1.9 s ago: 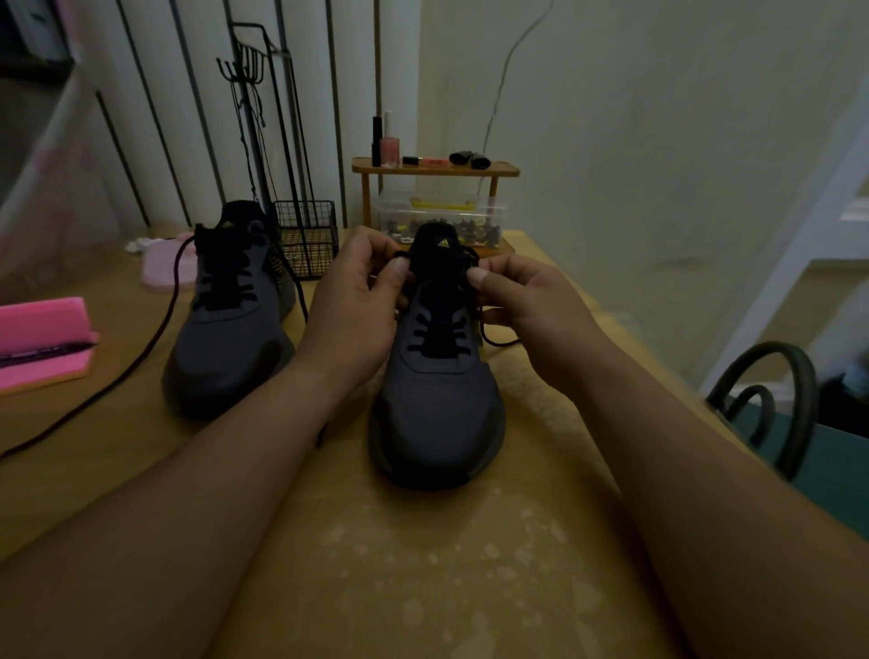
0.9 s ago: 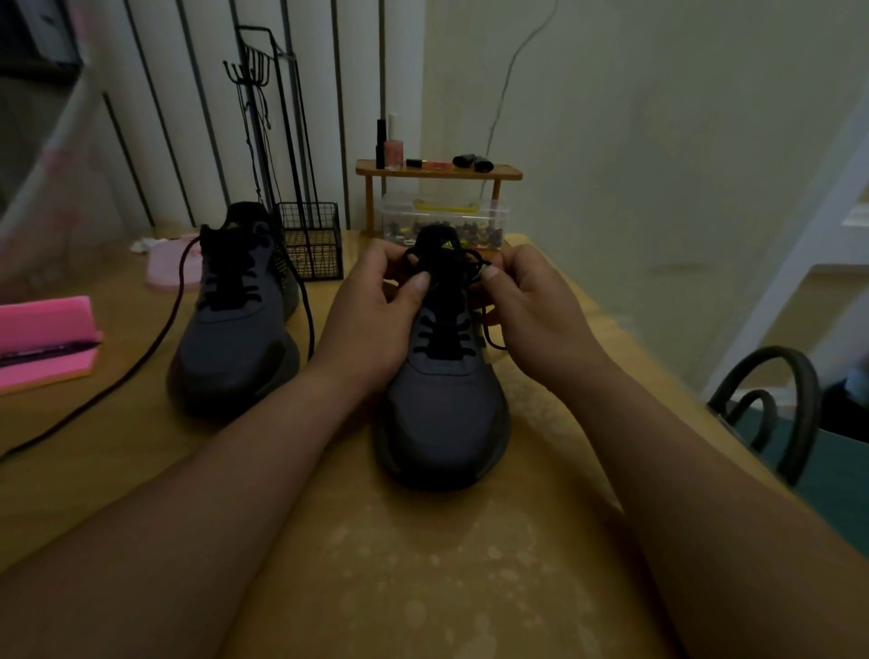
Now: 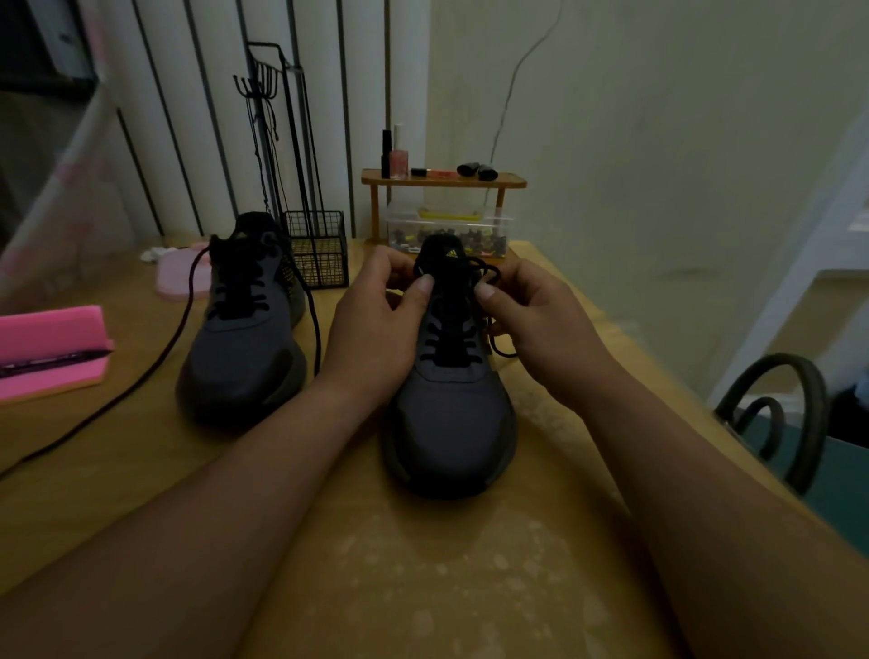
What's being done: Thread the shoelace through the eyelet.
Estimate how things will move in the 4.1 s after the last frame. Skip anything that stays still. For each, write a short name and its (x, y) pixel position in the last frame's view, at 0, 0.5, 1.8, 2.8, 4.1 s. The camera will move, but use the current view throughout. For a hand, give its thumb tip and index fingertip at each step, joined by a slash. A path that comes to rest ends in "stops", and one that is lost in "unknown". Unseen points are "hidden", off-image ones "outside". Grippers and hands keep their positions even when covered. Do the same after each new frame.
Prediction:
left hand: (425, 275)/(420, 276) (418, 277)/(422, 311) (404, 272)/(407, 273) (405, 273)/(405, 290) (376, 276)/(376, 281)
right hand: (484, 285)/(482, 293) (490, 275)/(480, 313) (492, 285)/(494, 281) (493, 286)/(501, 277) (517, 290)/(517, 300)

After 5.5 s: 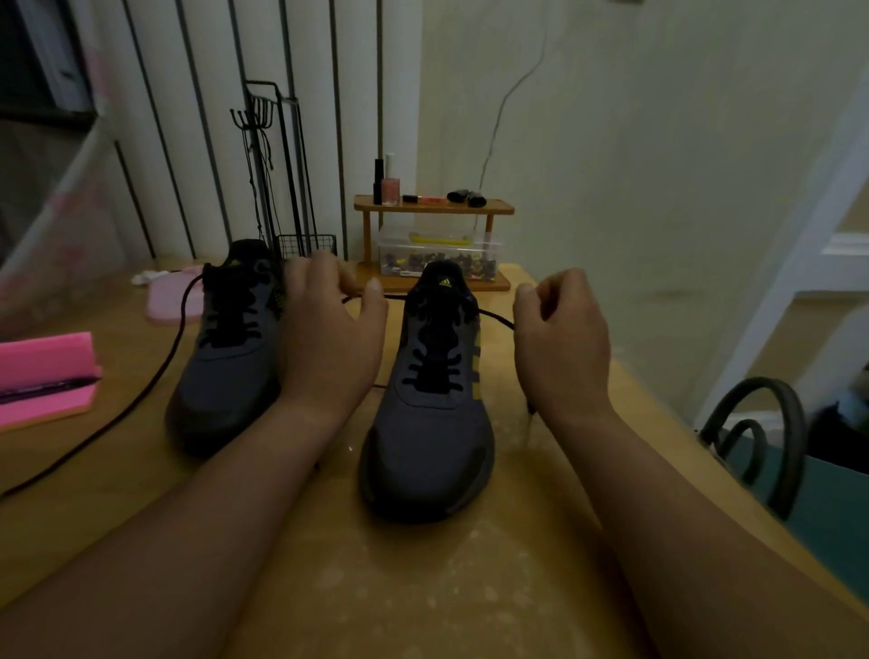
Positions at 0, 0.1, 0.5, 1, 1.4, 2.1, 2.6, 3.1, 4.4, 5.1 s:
dark gray sneaker: (430, 406) (429, 406) (430, 405) (439, 406) (443, 398) (446, 407) (445, 407) (444, 405) (449, 401) (450, 399)
left hand: (376, 279)/(360, 293) (416, 292)/(392, 323) (437, 306)/(410, 309) (430, 309)/(414, 320) (421, 298)/(420, 315) (441, 340)/(416, 351) (444, 318)/(415, 335) (437, 320)/(414, 334) (451, 351)/(412, 367) (445, 334)/(430, 361)
right hand: (526, 284)/(532, 306) (487, 292)/(502, 325) (449, 307)/(480, 332) (461, 312)/(486, 317) (471, 302)/(486, 321) (449, 344)/(479, 340) (451, 321)/(481, 339) (456, 323)/(481, 332) (455, 347)/(481, 367) (463, 337)/(471, 375)

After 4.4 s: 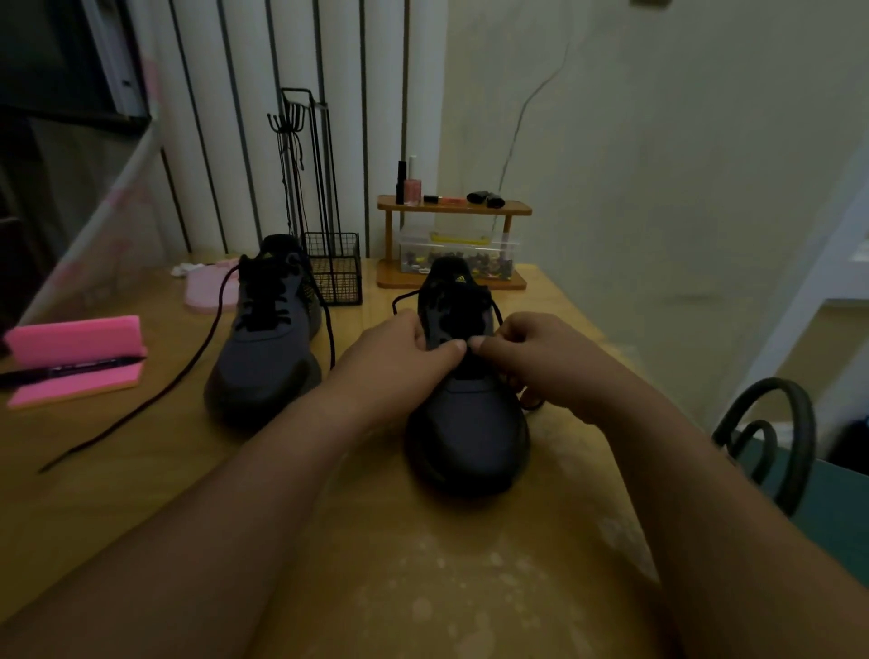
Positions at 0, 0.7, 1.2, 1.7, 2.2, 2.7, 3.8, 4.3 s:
left hand: (466, 340)/(429, 354) (460, 325)/(446, 351) (464, 349)/(431, 359) (457, 339)/(446, 370) (447, 322)/(422, 348) (452, 366)/(457, 337) (456, 394)/(453, 357) (464, 380)/(450, 354)
right hand: (470, 337)/(493, 357) (477, 329)/(484, 365) (480, 344)/(495, 372) (465, 340)/(485, 368) (475, 323)/(500, 349) (488, 361)/(476, 345) (487, 371)/(473, 361) (461, 378)/(471, 357)

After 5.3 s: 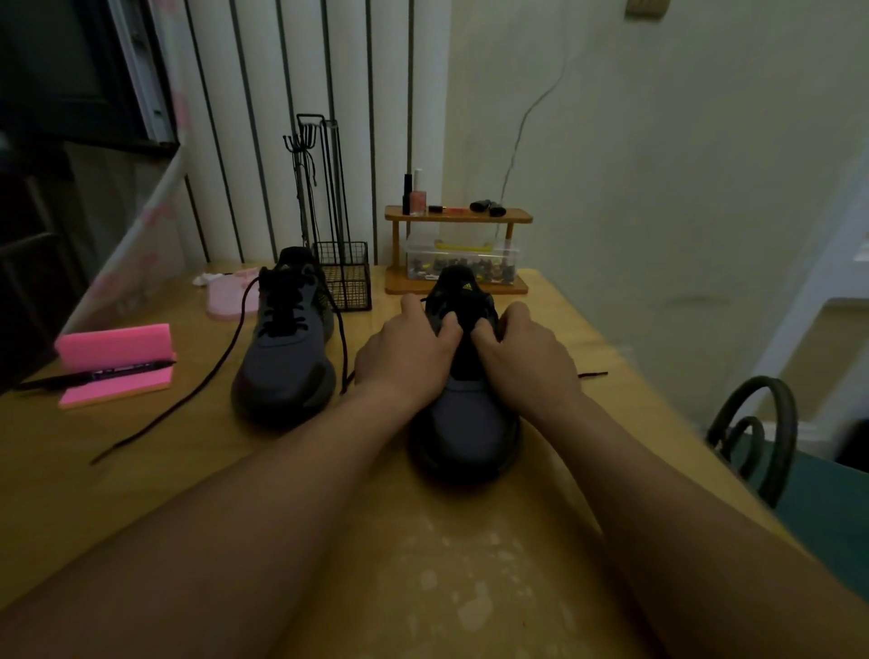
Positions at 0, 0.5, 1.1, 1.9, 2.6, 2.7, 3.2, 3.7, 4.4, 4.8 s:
dark gray sneaker: (464, 387) (463, 387) (463, 367) (434, 355) stops
dark gray sneaker: (287, 344) (287, 344) (287, 344) (279, 363) (291, 409) (284, 410) (273, 419) stops
black shoelace: (281, 303) (281, 303) (281, 303) (278, 317) (287, 356) (284, 356) (277, 365) stops
left hand: (449, 310)/(421, 319) (455, 307)/(426, 319) (426, 299)/(413, 316) (220, 345)/(250, 352) (240, 347)/(237, 382) (238, 346)/(235, 372) (256, 403)/(258, 400) (264, 385)/(275, 383) (256, 376)/(264, 376) (257, 385)/(263, 380)
right hand: (478, 318)/(500, 336) (482, 313)/(496, 331) (489, 298)/(503, 320) (310, 336)/(323, 368) (310, 344)/(316, 364) (318, 343)/(326, 355) (313, 396)/(308, 397) (303, 375)/(298, 374) (291, 370)/(294, 375) (291, 378)/(286, 375)

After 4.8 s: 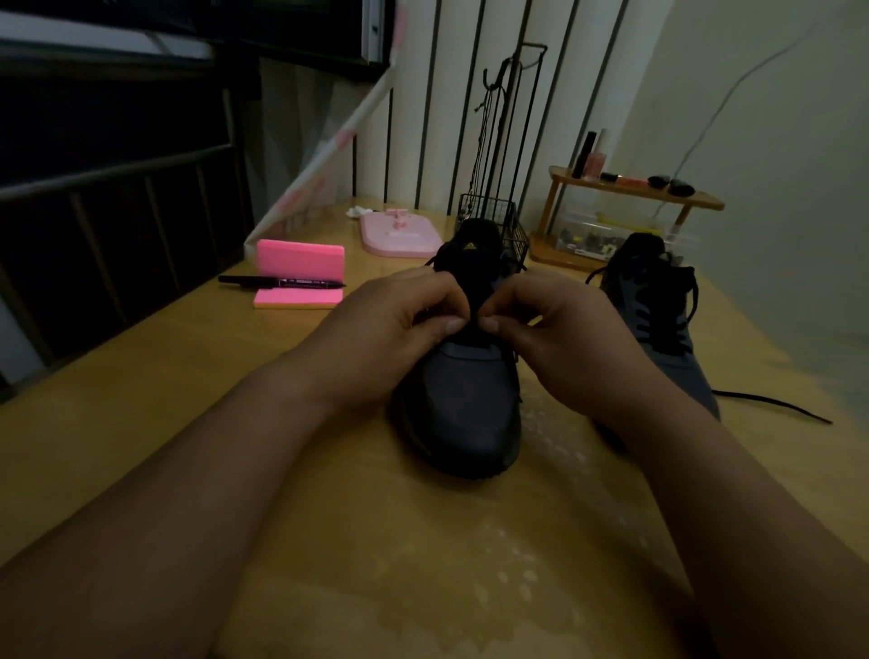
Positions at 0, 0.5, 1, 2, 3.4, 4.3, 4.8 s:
left hand: (458, 325)/(467, 322) (458, 329)/(463, 326) (459, 327)/(465, 326) (442, 305)/(449, 305) (465, 296)/(459, 297) (445, 321)/(438, 315) (452, 318)/(463, 309)
right hand: (487, 326)/(485, 322) (483, 323)/(488, 327) (483, 324)/(486, 327) (511, 304)/(503, 309) (486, 287)/(490, 299) (508, 322)/(502, 321) (506, 321)/(501, 313)

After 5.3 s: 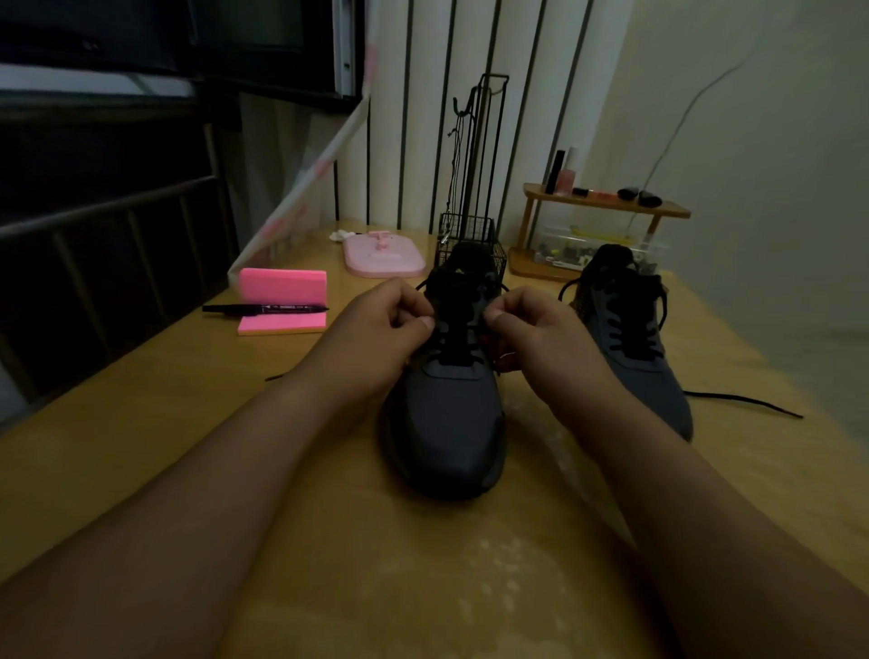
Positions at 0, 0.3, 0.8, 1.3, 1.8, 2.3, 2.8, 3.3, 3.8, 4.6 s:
left hand: (430, 316)/(431, 315) (455, 301)/(435, 313) (455, 301)/(450, 310) (447, 304)/(429, 318) (440, 301)/(439, 314) (435, 297)/(435, 313) (432, 307)/(434, 313) (434, 314)/(433, 314) (432, 304)/(434, 311) (433, 303)/(434, 311)
right hand: (492, 311)/(485, 321) (465, 297)/(486, 324) (476, 297)/(477, 314) (479, 302)/(479, 319) stops

